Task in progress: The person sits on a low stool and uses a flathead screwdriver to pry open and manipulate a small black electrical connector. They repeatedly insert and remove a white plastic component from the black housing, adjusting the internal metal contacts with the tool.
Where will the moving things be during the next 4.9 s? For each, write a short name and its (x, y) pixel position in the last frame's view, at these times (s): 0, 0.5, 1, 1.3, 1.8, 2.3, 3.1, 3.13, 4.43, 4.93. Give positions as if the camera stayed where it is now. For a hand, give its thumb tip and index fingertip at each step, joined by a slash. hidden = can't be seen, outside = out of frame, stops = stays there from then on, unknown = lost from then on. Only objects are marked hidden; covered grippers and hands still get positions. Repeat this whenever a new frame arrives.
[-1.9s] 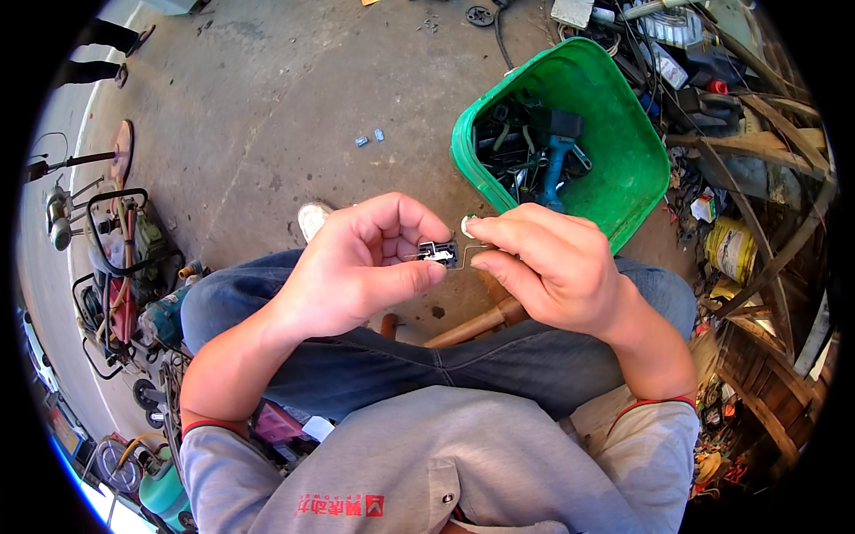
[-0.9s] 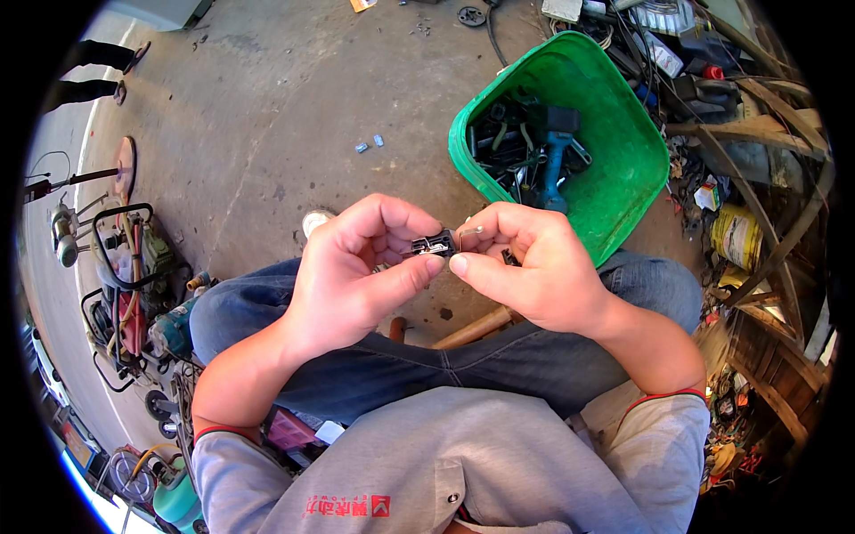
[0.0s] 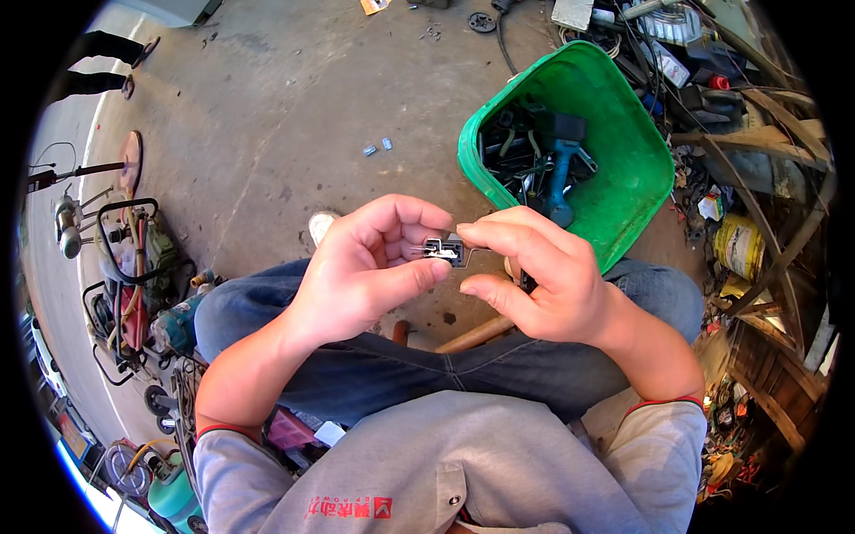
small black switch housing with metal terminals: (445, 252) (449, 263) (450, 264) (449, 265) (449, 262) (445, 258) (429, 259) (427, 259) (429, 206) (435, 206)
small black plastic switch cover: (526, 282) hidden hidden hidden hidden hidden hidden hidden hidden (500, 226)
left hand: (443, 268)/(442, 231) (448, 281)/(443, 246) (447, 284)/(442, 249) (449, 284)/(441, 248) (445, 282)/(443, 246) (439, 276)/(435, 239) (424, 274)/(423, 244) (423, 275)/(422, 244) (428, 214)/(436, 193) (437, 210)/(442, 190)
right hand: (479, 285)/(470, 230) (476, 282)/(472, 247) (477, 286)/(474, 251) (476, 287)/(471, 252) (475, 284)/(473, 250) (476, 281)/(479, 259) (456, 273)/(461, 267) (454, 275)/(459, 270) (508, 229)/(491, 215) (501, 227)/(495, 204)

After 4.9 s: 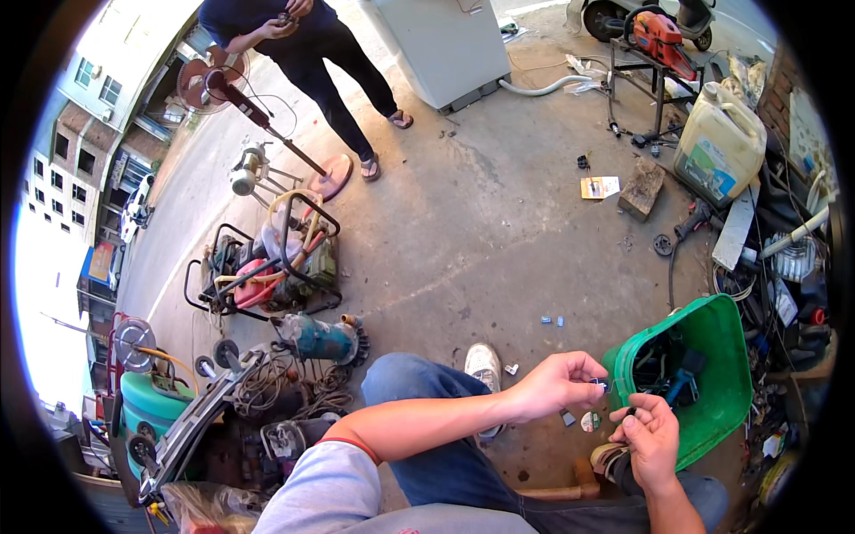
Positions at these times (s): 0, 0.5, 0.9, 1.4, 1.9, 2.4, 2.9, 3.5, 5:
small black switch housing with metal terminals: (600, 384) (600, 372) (598, 381) (605, 390) (608, 390) (612, 396) (613, 400) (614, 408) (617, 412)
small black plastic switch cover: (631, 413) (630, 402) (622, 401) (641, 414) (642, 398) (623, 396) (615, 402) hidden hidden
left hand: (602, 388)/(607, 376) (600, 376)/(605, 363) (598, 384)/(601, 371) (603, 381)/(611, 372) (600, 374)/(609, 375) (600, 382)/(612, 383) (604, 394)/(612, 388) (604, 404)/(616, 391) (607, 418)/(616, 402)
right hand: (632, 413)/(634, 398) (641, 404)/(628, 390) (635, 407)/(624, 391) (659, 396)/(652, 404) (645, 404)/(645, 399) (626, 413)/(637, 405) (618, 420)/(627, 412) (612, 427)/(634, 408) (623, 421)/(635, 414)

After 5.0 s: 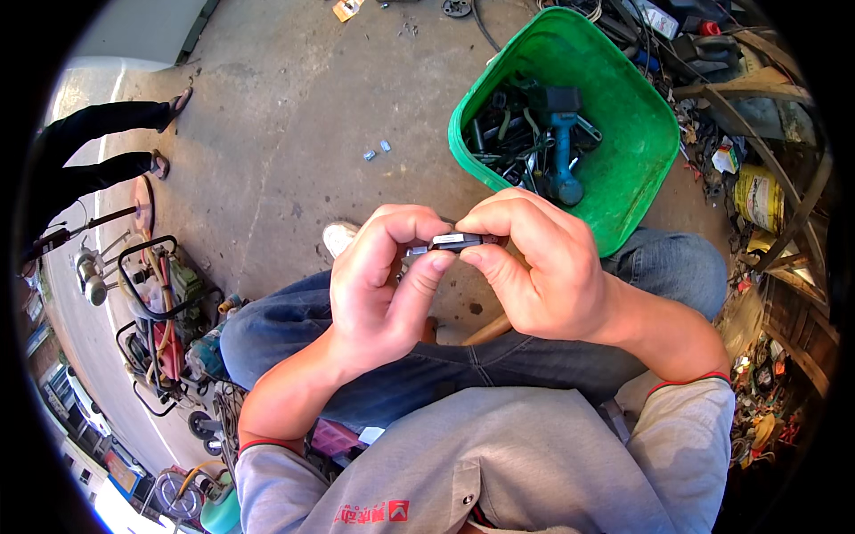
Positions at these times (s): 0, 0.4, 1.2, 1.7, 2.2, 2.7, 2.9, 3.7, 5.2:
small black switch housing with metal terminals: (454, 243) (424, 218) (445, 240) (440, 301) (446, 315) (463, 322) (473, 311) (440, 258) (409, 207)
left hand: (447, 258)/(443, 230) (395, 207)/(406, 191) (436, 260)/(432, 225) (411, 317)/(424, 279) (406, 338)/(429, 305) (414, 326)/(457, 311) (443, 290)/(460, 303) (439, 270)/(438, 248) (408, 223)/(412, 185)
right hand: (474, 251)/(481, 235) (476, 234)/(458, 180) (468, 253)/(468, 229) (462, 305)/(453, 287) (464, 320)/(456, 303) (481, 333)/(479, 318) (491, 318)/(496, 305) (511, 177)/(502, 146) (507, 150)/(504, 143)

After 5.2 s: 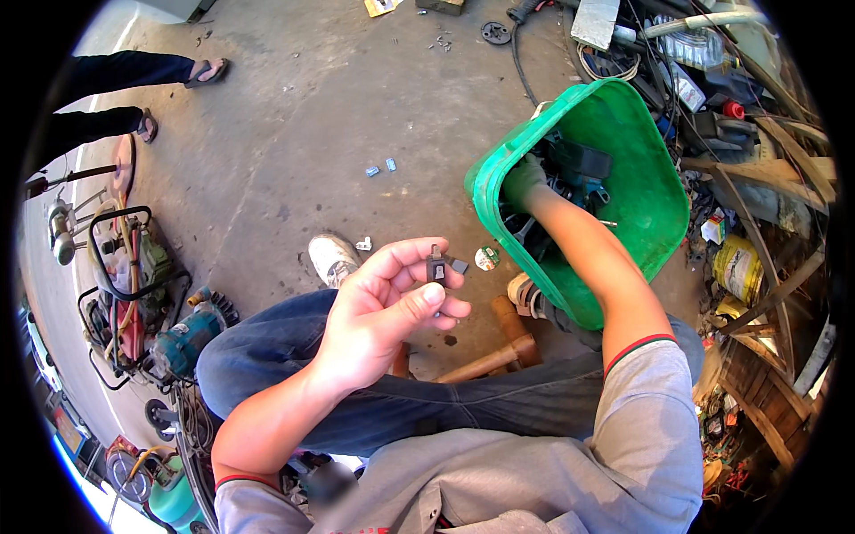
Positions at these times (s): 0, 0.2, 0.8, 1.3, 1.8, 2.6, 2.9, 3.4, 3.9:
small black switch housing with metal terminals: (436, 270) (435, 270) (432, 267) (317, 196) (314, 203) (400, 272) (406, 280) (421, 286) (420, 291)
red and black cutting pliers: hidden hidden (546, 182) (651, 244) (651, 235) (559, 296) (544, 314) (537, 317) (549, 321)
left hand: (435, 290)/(440, 243) (438, 290)/(441, 251) (444, 283)/(438, 242) (311, 203)/(318, 157) (310, 204)/(316, 165) (396, 287)/(394, 258) (401, 299)/(400, 265) (404, 294)/(424, 240) (404, 293)/(420, 260)
right hand: (509, 189)/(508, 180) (514, 203)/(514, 197) (582, 202)/(573, 193) (665, 323)/(645, 297) (671, 295)/(642, 282) (546, 339)/(558, 285) (537, 344)/(556, 307) (533, 357)/(560, 320) (555, 347)/(526, 319)

